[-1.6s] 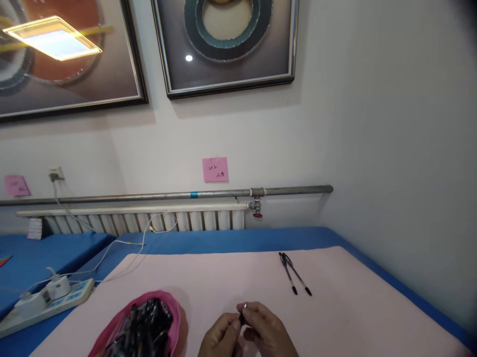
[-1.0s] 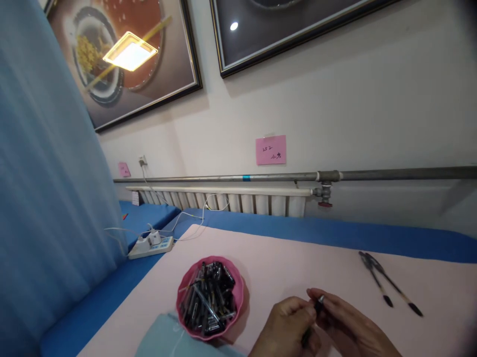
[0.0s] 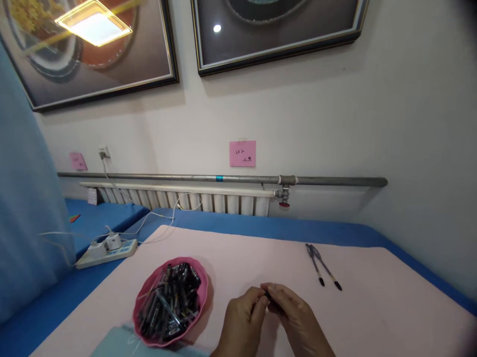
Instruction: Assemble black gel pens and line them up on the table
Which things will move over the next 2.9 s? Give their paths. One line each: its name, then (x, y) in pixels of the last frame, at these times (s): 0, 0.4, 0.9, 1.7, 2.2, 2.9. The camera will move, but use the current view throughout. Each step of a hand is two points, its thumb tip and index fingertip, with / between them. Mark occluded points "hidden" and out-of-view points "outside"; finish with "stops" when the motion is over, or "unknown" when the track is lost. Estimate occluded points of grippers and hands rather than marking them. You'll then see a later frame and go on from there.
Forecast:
black gel pen: (266, 297) (218, 267) (199, 269) (267, 291) (274, 305) (262, 317)
black pen cap: hidden hidden hidden (279, 287) (292, 279) (269, 289)
left hand: (266, 295)/(275, 300) (221, 266)/(226, 267) (192, 275)/(199, 271) (277, 297)/(271, 295) (268, 300)/(273, 316) (250, 281)/(265, 303)
right hand: (270, 284)/(263, 288) (273, 279)/(266, 282) (279, 286)/(275, 287) (275, 288)/(268, 288) (290, 273)/(285, 282) (264, 286)/(263, 298)

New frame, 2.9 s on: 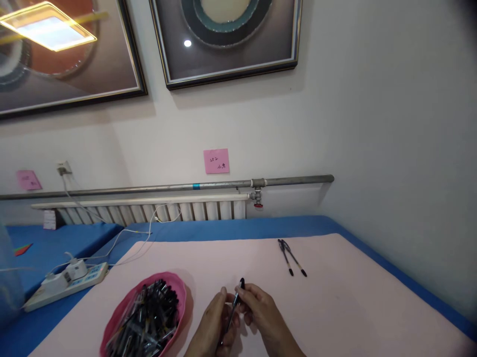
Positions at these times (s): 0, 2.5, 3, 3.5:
black gel pen: (230, 315) (285, 261) (266, 260) (266, 260)
right hand: (236, 285)/(236, 298) (291, 268)/(288, 275) (236, 296)/(242, 308) unknown

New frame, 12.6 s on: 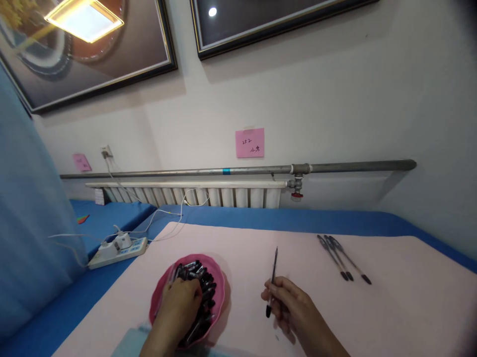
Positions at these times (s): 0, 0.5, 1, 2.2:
left hand: (195, 290)/(201, 299) (193, 294)/(202, 298) (192, 288)/(202, 294) (199, 284)/(206, 281)
right hand: (268, 279)/(268, 292) (267, 281)/(266, 297) (266, 284)/(265, 297) (264, 289)/(263, 296)

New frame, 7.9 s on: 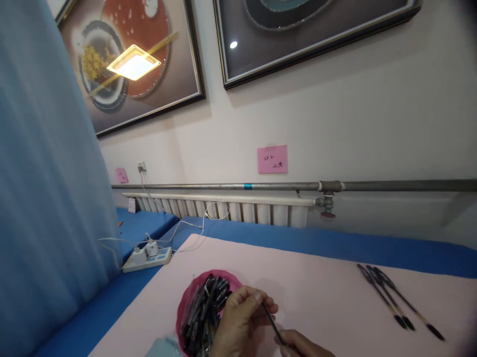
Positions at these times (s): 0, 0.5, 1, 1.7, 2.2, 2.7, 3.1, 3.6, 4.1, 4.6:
black gel pen: (275, 328) (272, 332) (295, 321) (277, 335) (273, 339) (271, 337) (272, 342) (272, 339) (270, 338) (287, 334)
left hand: (261, 289)/(262, 297) (262, 293)/(260, 300) (213, 269)/(213, 267) (246, 285)/(255, 285) (257, 303)/(264, 299) (254, 293)/(261, 294) (258, 296)/(258, 303) (261, 293)/(256, 306) (250, 286)/(252, 293) (226, 290)/(231, 295)

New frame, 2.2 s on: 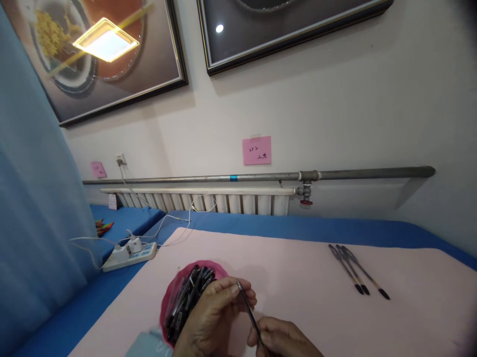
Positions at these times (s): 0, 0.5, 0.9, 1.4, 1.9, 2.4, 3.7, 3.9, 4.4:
black gel pen: (253, 318) (251, 317) (252, 321) (252, 319) (251, 317) (267, 312) (249, 316) (249, 316) (255, 320)
black pen cap: hidden hidden hidden hidden hidden hidden (230, 278) (230, 277) (239, 283)
left hand: (239, 287)/(246, 283) (236, 279)/(243, 279) (240, 280)/(240, 287) (243, 278)/(239, 290) (233, 273)/(235, 278) (211, 278)/(216, 283) (229, 274)/(228, 275) (229, 273)/(227, 274) (239, 278)/(239, 282)

